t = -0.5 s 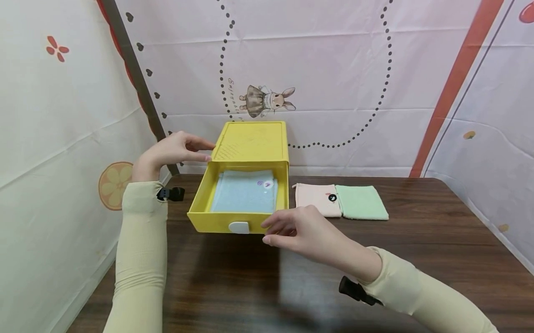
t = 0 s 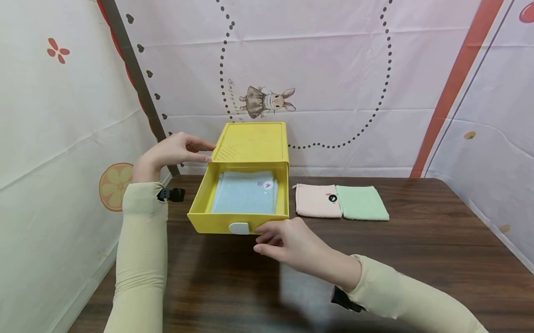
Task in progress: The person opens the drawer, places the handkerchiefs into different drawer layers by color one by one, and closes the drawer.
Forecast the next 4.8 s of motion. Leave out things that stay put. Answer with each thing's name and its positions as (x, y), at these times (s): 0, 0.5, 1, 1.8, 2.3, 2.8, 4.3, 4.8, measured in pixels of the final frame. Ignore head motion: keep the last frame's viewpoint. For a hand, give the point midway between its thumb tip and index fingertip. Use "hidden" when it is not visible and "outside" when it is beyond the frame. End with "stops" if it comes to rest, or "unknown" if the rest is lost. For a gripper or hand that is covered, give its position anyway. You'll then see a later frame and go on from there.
yellow plastic drawer with white handle: (239, 220) (238, 218) (241, 208) (243, 196) (245, 188) (247, 183) (248, 174) (249, 173)
right hand: (249, 243) (244, 242) (246, 229) (247, 213) (249, 202) (249, 195) (251, 183) (250, 184)

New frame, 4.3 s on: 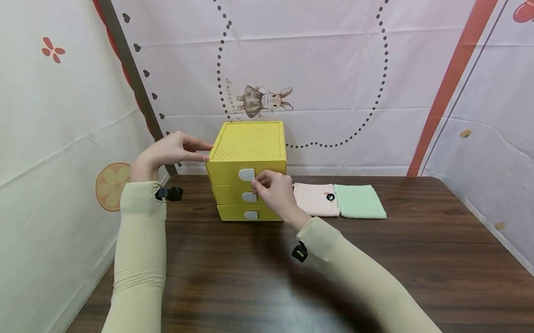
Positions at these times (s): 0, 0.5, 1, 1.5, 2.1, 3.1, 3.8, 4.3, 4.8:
yellow plastic drawer with white handle: (247, 195) (247, 195) (247, 195) (247, 194) (246, 194) (246, 203) (245, 209) (244, 215) (243, 219)
right hand: (248, 183) (248, 183) (252, 193) (252, 200) (251, 203) (248, 215) (247, 228) (245, 238) (245, 245)

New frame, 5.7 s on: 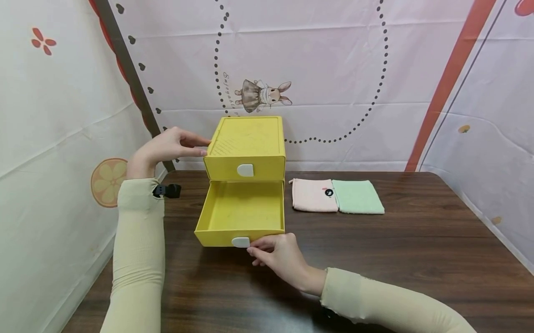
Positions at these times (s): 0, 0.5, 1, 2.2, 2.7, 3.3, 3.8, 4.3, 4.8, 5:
right hand: (244, 252) (244, 255) (247, 256) (288, 251) (307, 237) (332, 220) (352, 205) (362, 195) (368, 193) (367, 193)

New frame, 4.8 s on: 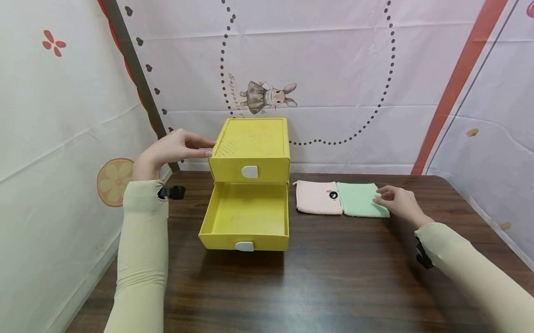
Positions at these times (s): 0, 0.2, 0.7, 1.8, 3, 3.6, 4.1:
folded green handkerchief: (362, 200) (362, 200) (363, 200) (364, 200) (369, 198) (374, 197) (377, 198)
right hand: (373, 196) (373, 196) (372, 199) (373, 199) (380, 191) (385, 187) (390, 189)

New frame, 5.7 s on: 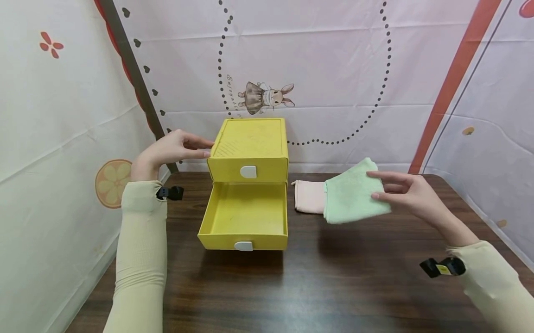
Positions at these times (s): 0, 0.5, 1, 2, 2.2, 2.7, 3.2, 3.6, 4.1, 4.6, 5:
folded green handkerchief: (356, 195) (344, 195) (336, 193) (309, 194) (304, 194) (291, 195) (282, 198) (279, 200) (277, 204) stops
right hand: (369, 185) (357, 185) (350, 183) (323, 182) (317, 182) (301, 183) (290, 188) (284, 191) (277, 194) (274, 199) (276, 199)

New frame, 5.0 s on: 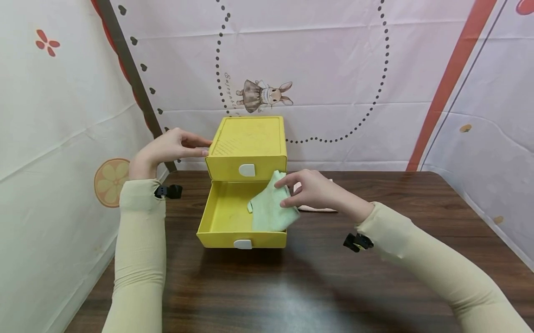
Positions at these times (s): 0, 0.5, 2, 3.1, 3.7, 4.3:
folded green handkerchief: (273, 205) (270, 207) (252, 209) (247, 208) (245, 208) (244, 210)
right hand: (274, 197) (275, 201) (261, 201) (259, 201) (264, 207) (262, 208)

